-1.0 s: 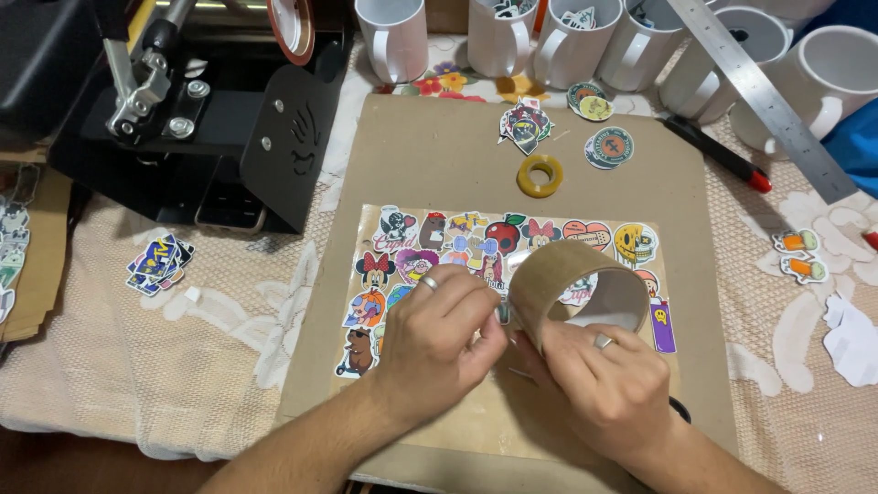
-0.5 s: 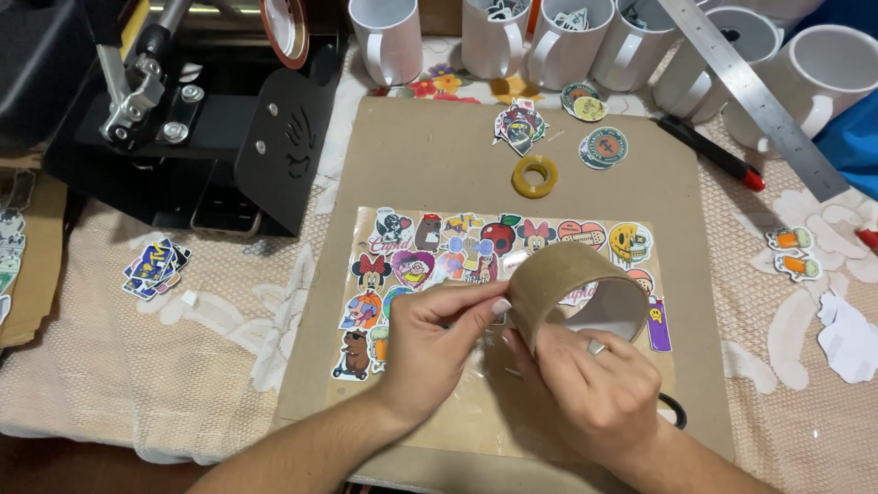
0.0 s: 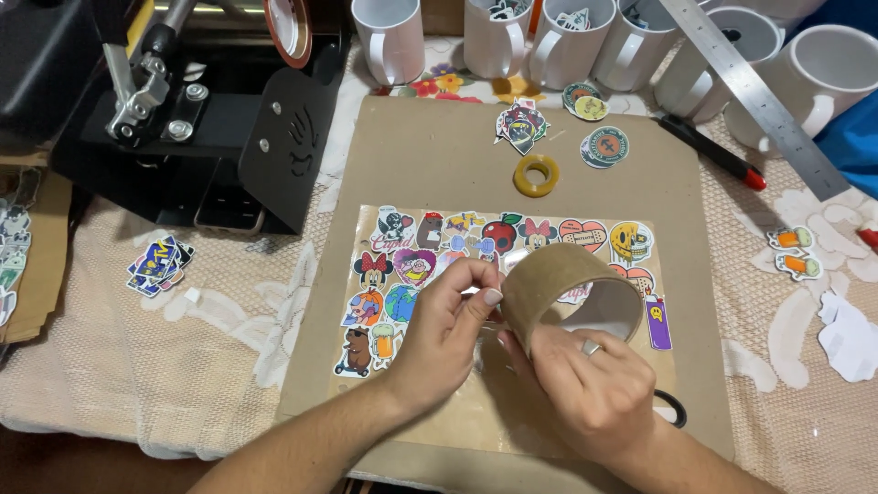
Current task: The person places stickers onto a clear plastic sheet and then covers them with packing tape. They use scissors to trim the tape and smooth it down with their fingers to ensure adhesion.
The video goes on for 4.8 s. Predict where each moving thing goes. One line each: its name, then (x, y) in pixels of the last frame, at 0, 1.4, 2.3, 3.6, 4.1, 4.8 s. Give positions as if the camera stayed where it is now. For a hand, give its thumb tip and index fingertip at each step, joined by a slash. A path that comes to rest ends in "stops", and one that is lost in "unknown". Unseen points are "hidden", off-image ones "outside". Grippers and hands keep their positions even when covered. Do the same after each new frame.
brown packing tape roll: (569, 296) (572, 296) (572, 296) (556, 298) (557, 300) (542, 316)
left hand: (496, 288)/(502, 296) (499, 322)/(501, 309) (504, 293)/(507, 294) (504, 305)/(507, 299) (514, 298)/(515, 276) (498, 306)/(507, 302)
right hand: (505, 339)/(538, 352) (524, 333)/(555, 350) (514, 331)/(550, 352) (523, 324)/(569, 260) (513, 339)/(574, 290) (502, 354)/(556, 289)

